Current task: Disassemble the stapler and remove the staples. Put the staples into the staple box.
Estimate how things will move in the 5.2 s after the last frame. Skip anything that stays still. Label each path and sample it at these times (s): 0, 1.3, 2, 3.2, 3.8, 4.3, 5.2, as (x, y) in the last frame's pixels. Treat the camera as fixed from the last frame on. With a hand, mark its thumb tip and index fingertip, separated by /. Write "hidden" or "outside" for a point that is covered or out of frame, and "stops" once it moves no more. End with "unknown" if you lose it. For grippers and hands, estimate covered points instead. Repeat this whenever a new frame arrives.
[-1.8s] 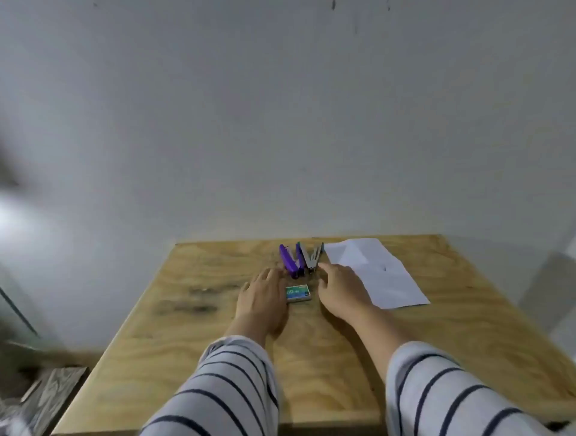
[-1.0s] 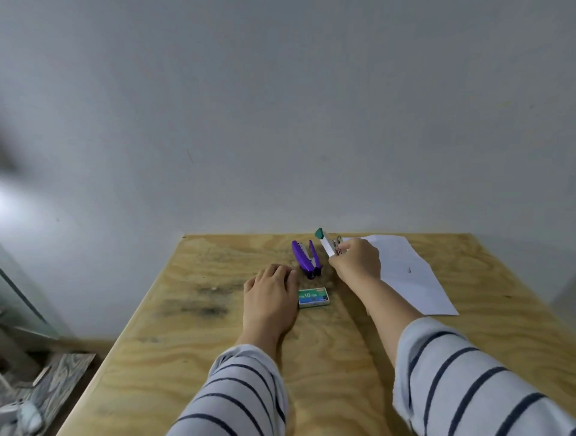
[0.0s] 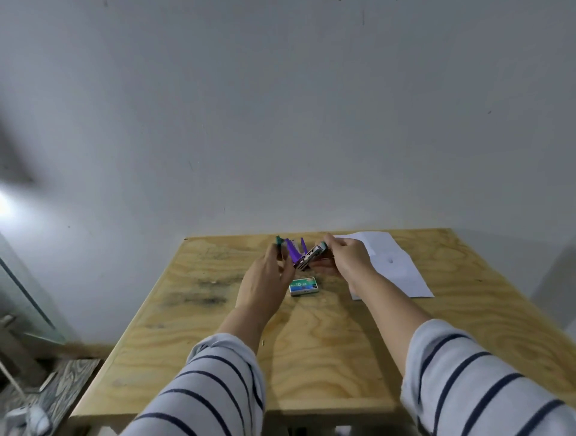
green and silver stapler: (301, 261) (293, 263) (296, 280) (284, 285) (275, 289) (258, 280) (249, 290)
left hand: (292, 255)/(288, 256) (292, 251)/(292, 263) (300, 285)/(294, 278) (292, 285)/(289, 282) (286, 287)/(284, 281) (261, 279)/(253, 270) (302, 288)/(294, 278)
right hand: (326, 237)/(315, 248) (320, 256)/(313, 255) (334, 266)/(333, 257) (300, 269)/(306, 267) (292, 270)/(295, 272) (339, 274)/(342, 279) (306, 293)/(302, 278)

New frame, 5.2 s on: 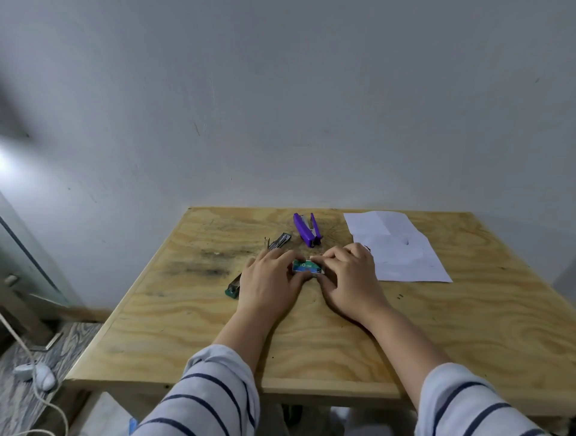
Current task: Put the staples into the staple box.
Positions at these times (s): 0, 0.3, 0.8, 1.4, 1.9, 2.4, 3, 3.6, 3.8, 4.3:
short strip of staples: hidden hidden hidden hidden hidden hidden (334, 260) (336, 257) (342, 255) (302, 241)
left hand: (310, 264)/(303, 254) (301, 262)/(299, 247) (299, 270)/(295, 252) (300, 271)/(295, 253) (301, 271)/(295, 252) (300, 272)/(295, 253) (274, 252)/(265, 241) (267, 253)/(269, 244) (271, 251)/(277, 241) (296, 255)/(291, 250)
right hand: (315, 270)/(311, 255) (325, 271)/(317, 252) (331, 264)/(327, 256) (320, 268)/(320, 264) (323, 265)/(323, 264) (318, 270)/(322, 267) (335, 259)/(332, 255) (341, 260)/(334, 254) (345, 256)/(339, 249) (305, 242)/(302, 234)

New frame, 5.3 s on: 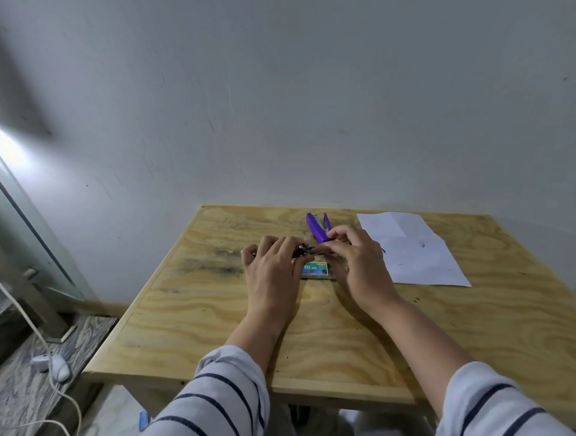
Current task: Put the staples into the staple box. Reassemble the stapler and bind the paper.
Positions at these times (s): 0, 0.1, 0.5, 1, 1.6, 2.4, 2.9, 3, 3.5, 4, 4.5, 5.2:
green and silver stapler: (301, 251) (302, 251) (313, 250) (325, 256) (319, 257) (313, 256) (309, 256) (310, 257) (311, 254) (315, 254) (345, 231) (442, 232)
left hand: (310, 253)/(302, 247) (309, 253)/(301, 246) (309, 250)/(305, 246) (309, 258)/(322, 240) (317, 262)/(316, 252) (315, 257)/(312, 250) (311, 258)/(309, 254) (311, 258)/(308, 255) (313, 256)/(310, 254) (315, 255)/(311, 249) (324, 237)/(316, 226) (437, 220)/(433, 198)
right hand: (326, 259)/(320, 243) (328, 263)/(321, 245) (345, 258)/(343, 239) (347, 261)/(350, 249) (343, 261)/(343, 249) (326, 251)/(338, 253) (319, 242)/(327, 247) (319, 241)/(328, 247) (321, 244)/(330, 252) (349, 249)/(347, 241) (400, 218)/(394, 215) (455, 206)/(432, 217)

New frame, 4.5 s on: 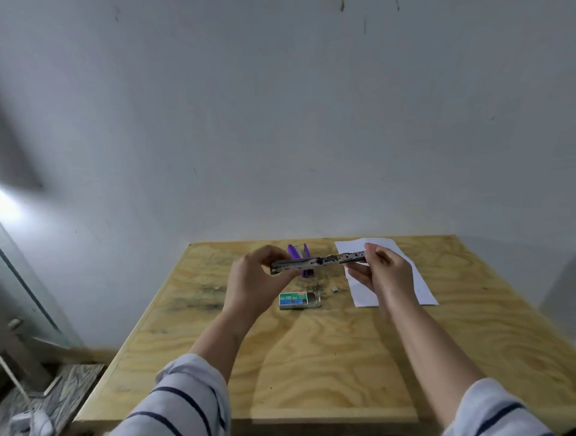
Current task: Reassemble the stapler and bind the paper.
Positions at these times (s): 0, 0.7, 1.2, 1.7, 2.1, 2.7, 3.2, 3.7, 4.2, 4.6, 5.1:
green and silver stapler: (319, 262) (403, 257) (410, 284) (424, 276) (385, 263) (364, 255) (369, 246) (361, 248) (357, 252) (357, 267) (355, 251)
white sheet of paper: (387, 268) (387, 268) (381, 270) (398, 248) (365, 215) (358, 203) (365, 202) (341, 198) (343, 194) (341, 201) (335, 205)
left hand: (299, 269)/(291, 260) (397, 247)/(392, 228) (361, 260)/(347, 244) (374, 229)/(369, 230) (334, 210)/(328, 211) (322, 207)/(315, 208) (347, 230)/(345, 223) (331, 224)/(329, 215) (338, 230)/(328, 213) (331, 231)/(327, 220) (335, 235)/(332, 228)
right hand: (366, 247)/(362, 244) (411, 233)/(394, 244) (406, 257)/(401, 264) (427, 252)/(412, 261) (380, 255)/(378, 245) (344, 263)/(358, 238) (349, 245)/(357, 240) (349, 245)/(349, 236) (343, 247)/(345, 238) (337, 276)/(347, 244) (330, 255)/(348, 237)

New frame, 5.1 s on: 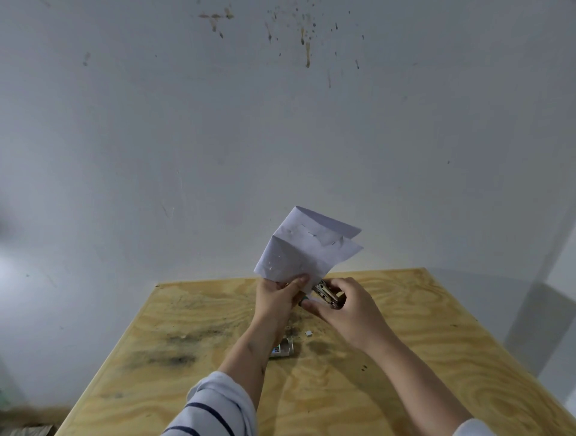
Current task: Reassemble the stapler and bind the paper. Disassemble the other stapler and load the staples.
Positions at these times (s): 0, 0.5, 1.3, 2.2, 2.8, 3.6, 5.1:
white sheet of paper: (306, 248) (314, 253) (314, 258) (247, 274) (237, 300) (230, 298) (230, 298)
left hand: (307, 279)/(304, 270) (308, 288)/(310, 279) (326, 280)/(316, 276) (244, 292)/(211, 276) (233, 312)/(226, 308) (253, 292)/(250, 294) (265, 297)/(268, 281)
right hand: (301, 302)/(319, 280) (322, 283)/(320, 293) (319, 288)/(318, 304) (326, 303)/(327, 297) (314, 294)/(326, 284) (286, 301)/(295, 286) (310, 287)/(291, 291)

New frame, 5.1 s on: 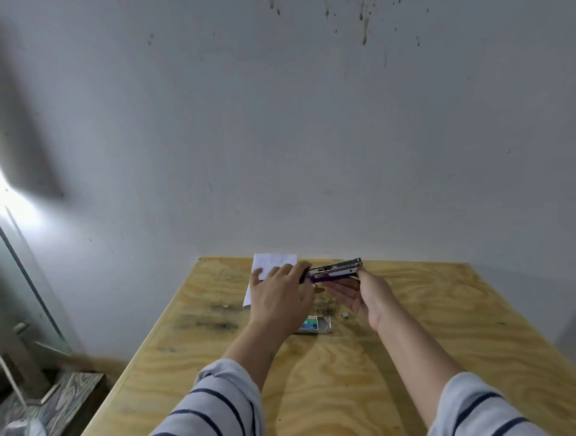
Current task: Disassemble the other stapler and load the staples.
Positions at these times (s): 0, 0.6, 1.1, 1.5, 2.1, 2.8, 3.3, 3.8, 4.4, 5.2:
purple stapler: (315, 274) (303, 286) (309, 284) (291, 302) (289, 303) (288, 307) (287, 309) (292, 314) (294, 319) (296, 317)
short strip of staples: hidden hidden hidden (342, 298) (337, 308) (337, 309) (336, 309) (336, 309) hidden hidden
left hand: (308, 275)/(310, 261) (309, 288)/(308, 281) (312, 283)/(310, 281) (291, 297)/(288, 301) (291, 301)/(286, 304) (291, 304)/(286, 306) (290, 305)/(285, 307) (297, 308)/(290, 299) (306, 310)/(298, 309) (307, 310)/(299, 309)
right hand: (352, 269)/(333, 272) (321, 274)/(321, 278) (320, 274)/(324, 280) (341, 293)/(342, 305) (336, 297)/(335, 302) (327, 312)/(327, 311) (352, 307)/(352, 316) (352, 325)/(355, 321) (320, 302)/(318, 298) (322, 301)/(322, 283)

